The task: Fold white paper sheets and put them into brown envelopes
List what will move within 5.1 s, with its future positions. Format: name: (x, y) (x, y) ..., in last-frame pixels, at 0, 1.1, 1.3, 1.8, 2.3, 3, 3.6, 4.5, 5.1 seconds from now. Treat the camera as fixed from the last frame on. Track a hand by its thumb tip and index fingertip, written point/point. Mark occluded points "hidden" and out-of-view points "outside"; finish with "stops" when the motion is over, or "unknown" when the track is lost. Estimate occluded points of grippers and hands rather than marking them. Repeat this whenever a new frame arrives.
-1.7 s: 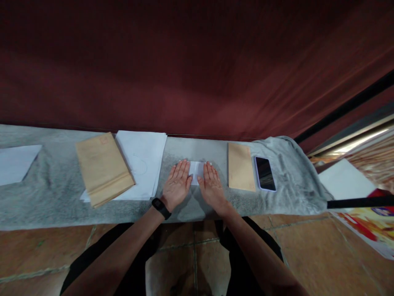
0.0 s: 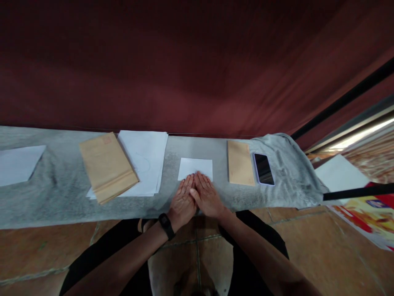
left hand: (195, 196)/(197, 179) (195, 184)/(197, 171) (194, 178)/(195, 166) (195, 173)/(193, 162) (192, 171)/(187, 160) (190, 171)/(186, 159) (197, 178)/(198, 167) (195, 172)/(191, 160) (197, 173)/(187, 160)
right hand: (192, 190)/(194, 175) (195, 180)/(196, 169) (195, 175)/(198, 166) (198, 172)/(204, 162) (202, 171)/(210, 161) (193, 177)/(193, 167) (200, 173)/(200, 162) (203, 172)/(209, 161) (207, 171)/(211, 161)

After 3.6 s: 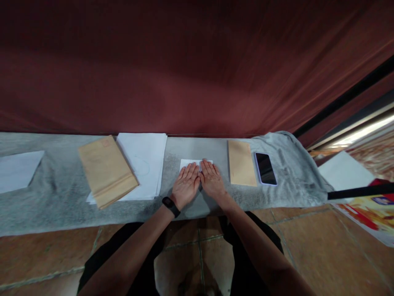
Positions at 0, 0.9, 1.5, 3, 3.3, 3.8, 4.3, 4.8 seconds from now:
left hand: (198, 179)/(199, 168) (195, 174)/(192, 162) (197, 175)/(187, 162) (203, 202)/(200, 186) (205, 202)/(201, 186) (203, 200)/(200, 184) (197, 182)/(191, 169) (192, 173)/(186, 163)
right hand: (200, 174)/(201, 163) (203, 173)/(210, 162) (208, 172)/(212, 162) (187, 185)/(181, 181) (184, 179)/(179, 173) (190, 170)/(188, 162) (194, 168)/(192, 162) (208, 161)/(201, 160)

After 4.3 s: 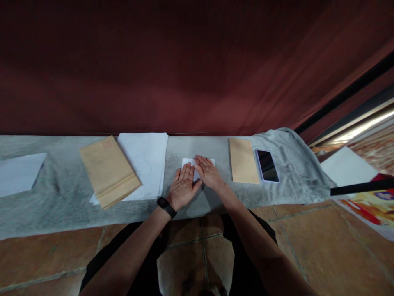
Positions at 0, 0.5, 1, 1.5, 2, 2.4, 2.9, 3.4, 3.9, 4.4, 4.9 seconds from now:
left hand: (199, 181)/(193, 167) (194, 172)/(187, 161) (216, 188)/(218, 177) (216, 178)/(216, 167) (214, 176)/(214, 162) (212, 180)/(215, 165) (214, 189)/(213, 174) (213, 197)/(211, 178) (209, 198)/(204, 178) (195, 185)/(196, 171) (189, 178)/(186, 165)
right hand: (196, 167)/(194, 160) (210, 159)/(202, 158) (221, 153)/(207, 156) (220, 154)/(210, 153) (214, 160)/(207, 157) (207, 169)/(206, 161) (208, 170)/(208, 161) (209, 171)/(211, 159) (212, 169)/(215, 159) (196, 179)/(196, 167) (201, 177)/(206, 165)

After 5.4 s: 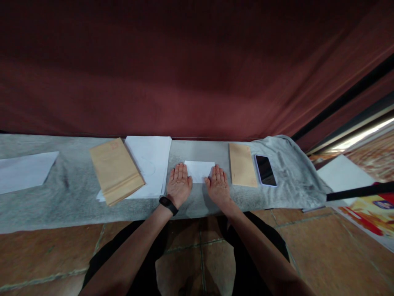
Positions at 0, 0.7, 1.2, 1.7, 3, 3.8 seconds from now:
left hand: (190, 178)/(186, 167) (195, 175)/(193, 164) (190, 174)/(187, 164) (187, 173)/(183, 160) (188, 172)/(184, 161) (202, 176)/(202, 167)
right hand: (207, 179)/(214, 168) (201, 178)/(208, 167) (204, 178)/(214, 167) (194, 187)/(203, 171) (195, 179)/(197, 168) (208, 175)/(212, 164)

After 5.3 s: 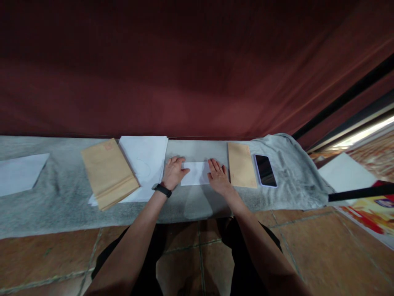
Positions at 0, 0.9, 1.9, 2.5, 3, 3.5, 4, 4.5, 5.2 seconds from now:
folded white paper sheet: (196, 173) (199, 161) (196, 179) (197, 181) (197, 181) (197, 181) (197, 182) (200, 175) (200, 175)
brown envelope: (109, 172) (109, 172) (109, 172) (109, 172) (110, 171) (100, 169) (86, 166) (162, 172) (174, 169)
left hand: (188, 169)/(186, 162) (190, 163)/(190, 164) (196, 190)/(196, 176) (130, 168)/(117, 162) (104, 180)/(92, 184) unknown
right hand: (210, 174)/(208, 161) (216, 161)/(210, 156) (199, 184)/(199, 171) (201, 182)/(203, 170) (201, 182)/(203, 169) (201, 182)/(203, 170) (201, 182)/(203, 170) (190, 177)/(190, 167) (196, 174)/(195, 173)

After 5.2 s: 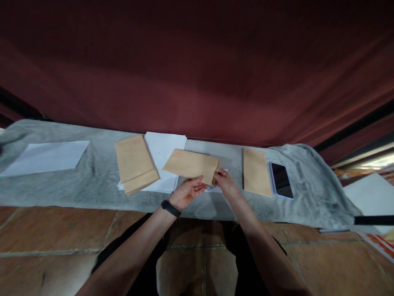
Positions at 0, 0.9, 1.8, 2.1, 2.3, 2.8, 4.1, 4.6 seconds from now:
brown envelope: (192, 166) (191, 178) (194, 179) (195, 180) (197, 183) (194, 186) (199, 187) (196, 179)
left hand: (206, 178)/(204, 182) (204, 197)/(207, 164) (207, 193)/(218, 172) (207, 196)/(221, 179) (208, 201)/(224, 182) (201, 201)/(216, 180) (200, 203)/(210, 177) (198, 191)/(204, 167)
right hand: (211, 173)/(211, 172) (214, 178)/(210, 177) (214, 184)/(210, 183) unknown

